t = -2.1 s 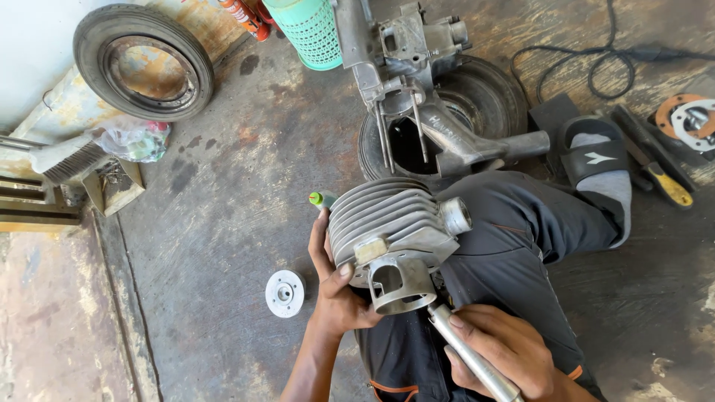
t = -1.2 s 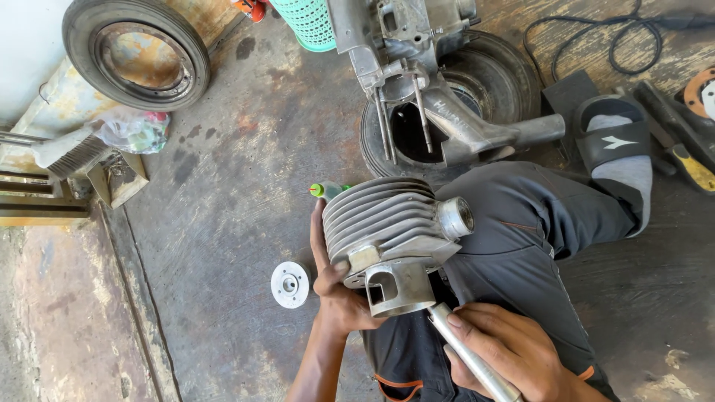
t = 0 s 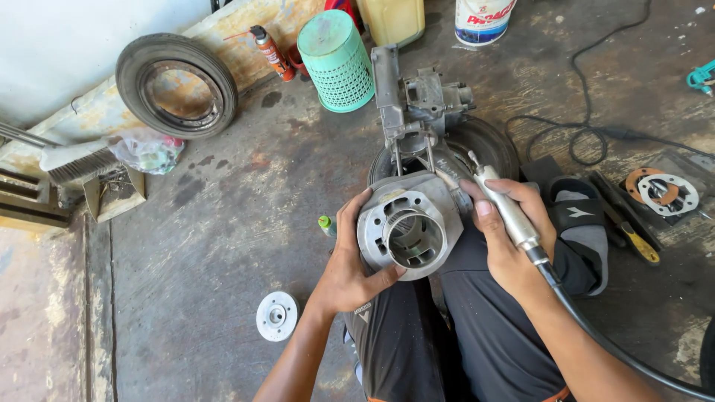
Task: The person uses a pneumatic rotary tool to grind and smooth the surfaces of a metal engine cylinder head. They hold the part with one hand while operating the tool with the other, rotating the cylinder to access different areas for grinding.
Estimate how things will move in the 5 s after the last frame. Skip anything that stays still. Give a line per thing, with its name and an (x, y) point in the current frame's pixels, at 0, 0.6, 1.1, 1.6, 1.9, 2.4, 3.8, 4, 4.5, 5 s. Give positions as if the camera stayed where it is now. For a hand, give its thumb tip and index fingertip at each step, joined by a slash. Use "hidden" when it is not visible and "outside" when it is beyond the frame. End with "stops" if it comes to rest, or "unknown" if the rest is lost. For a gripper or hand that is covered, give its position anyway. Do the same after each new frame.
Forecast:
finned metal engine cylinder: (409, 224) (431, 228) (430, 237) (433, 232) (436, 227) (433, 222) (427, 198) stops
silver rotary grinder with black hose: (508, 212) (564, 231) (567, 263) (556, 338) (535, 340) (530, 333) (548, 322) (555, 315) (536, 200) (526, 196)
left hand: (403, 273)/(367, 192) (438, 280)/(387, 222) (436, 281)/(378, 213) (433, 278)/(372, 212) (447, 272)/(373, 210) (450, 276)/(376, 206) (434, 253)/(369, 180) (436, 253)/(372, 181) stops
right hand: (478, 201)/(484, 187) (535, 229)/(559, 210) (544, 271)/(563, 241) (532, 333)/(536, 301) (505, 328)/(515, 300) (504, 322)/(523, 293) (522, 321)/(534, 283) (529, 310)/(544, 277) (491, 199)/(529, 174) (474, 205)/(516, 166)

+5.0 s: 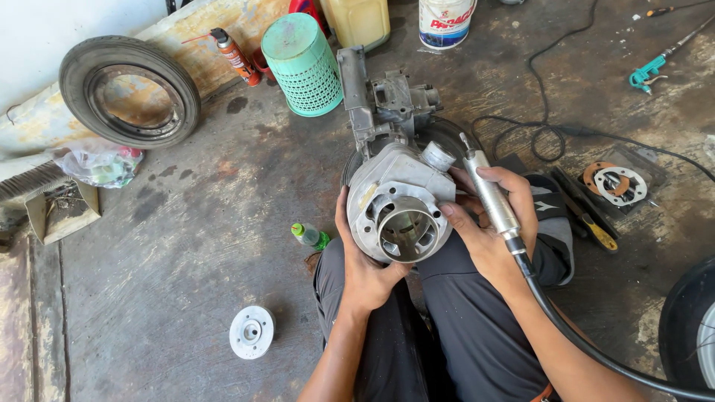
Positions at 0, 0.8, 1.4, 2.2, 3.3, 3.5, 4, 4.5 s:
finned metal engine cylinder: (400, 203) (403, 202) (404, 200) (412, 217) (407, 220) (408, 219) (409, 221) (390, 247)
silver rotary grinder with black hose: (492, 195) (492, 196) (493, 194) (521, 316) (500, 321) (498, 321) (560, 275) (568, 326)
left hand: (415, 257)/(342, 189) (395, 261)/(347, 188) (416, 253)/(345, 187) (425, 276)/(347, 203) (427, 271)/(351, 210) (429, 270)/(349, 209) (418, 276)/(351, 204) (380, 305)/(347, 223)
right hand: (444, 206)/(480, 168) (446, 207)/(483, 169) (447, 205)/(484, 168) (498, 315)/(500, 281) (478, 313)/(486, 283) (477, 316)/(483, 286) (552, 280)/(566, 246) (570, 330)/(565, 295)

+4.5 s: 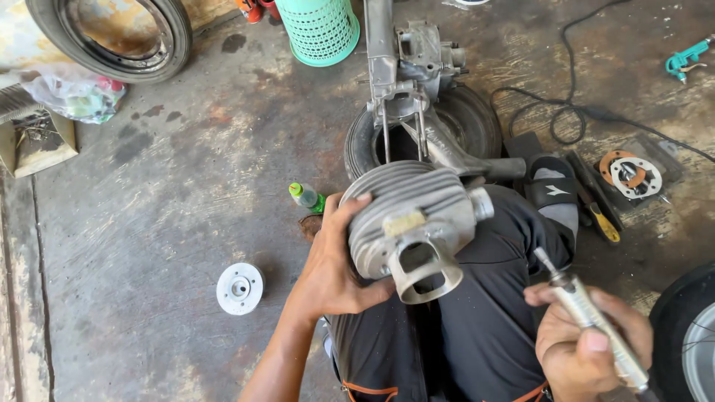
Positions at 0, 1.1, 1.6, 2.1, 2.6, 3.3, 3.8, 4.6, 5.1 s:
finned metal engine cylinder: (411, 226) (415, 212) (412, 216) (414, 211) (417, 215) (417, 219) (416, 219) (413, 219) (407, 236)
silver rotary grinder with black hose: (597, 328) (562, 313) (554, 324) (548, 318) (549, 246) (504, 210) (498, 210) (501, 216) (503, 265)
left hand: (392, 287)/(367, 196) (401, 268)/(390, 196) (393, 266)/(382, 199) (392, 259)/(383, 191) (393, 266)/(385, 196) (401, 265)/(387, 203) (402, 267)/(385, 199) (407, 270)/(378, 195) (405, 290)/(376, 223)
right hand: (599, 333)/(596, 295) (553, 313)/(544, 281) (546, 322)/(538, 291) (539, 317)/(530, 287) (514, 256)/(538, 231) (455, 218)/(486, 191) (452, 218)/(479, 187) (453, 222)/(483, 195) (455, 260)/(491, 256)

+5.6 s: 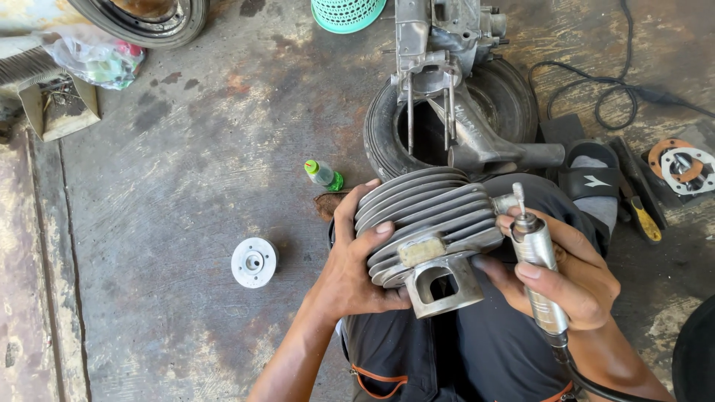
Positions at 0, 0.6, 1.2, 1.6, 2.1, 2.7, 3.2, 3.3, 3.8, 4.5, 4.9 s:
finned metal engine cylinder: (427, 236) (428, 237) (431, 236) (432, 234) (435, 232) (440, 235) (440, 227) (440, 226) (435, 226) stops
silver rotary grinder with black hose: (540, 276) (542, 279) (566, 289) (613, 343) (635, 300) (580, 303) (564, 287) (562, 285) (554, 276) (550, 273) (550, 272)
left hand: (417, 287)/(391, 225) (426, 300)/(393, 229) (431, 295)/(391, 225) (436, 294)/(397, 229) (421, 285)/(378, 214) (413, 319)/(385, 204) (406, 254)/(375, 183) (408, 253)/(374, 182) (369, 239)/(370, 172) (397, 232)/(378, 172) (377, 234)/(375, 171)
right hand: (482, 265)/(528, 265) (486, 267)/(531, 269) (520, 290)/(550, 279) (616, 329)/(586, 303) (611, 303)/(642, 279) (558, 315)/(583, 288) (524, 294)/(557, 259) (526, 292)/(559, 257) (509, 281)/(540, 245) stops

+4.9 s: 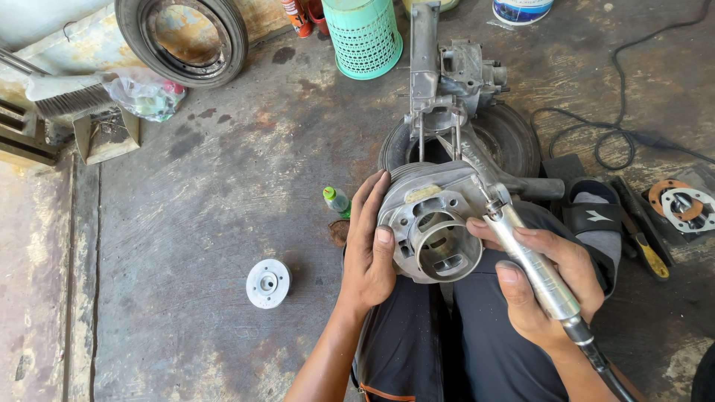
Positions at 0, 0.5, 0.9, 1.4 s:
finned metal engine cylinder: (436, 221) (430, 217) (429, 221) (430, 235)
silver rotary grinder with black hose: (533, 264) (533, 260) (533, 275) (558, 329)
left hand: (387, 227)/(387, 178) (443, 281)/(410, 219) (432, 275)/(412, 222) (424, 274)/(427, 263)
right hand: (500, 269)/(524, 238) (497, 267)/(520, 234) (505, 283)/(528, 251) (540, 323)/(500, 292)

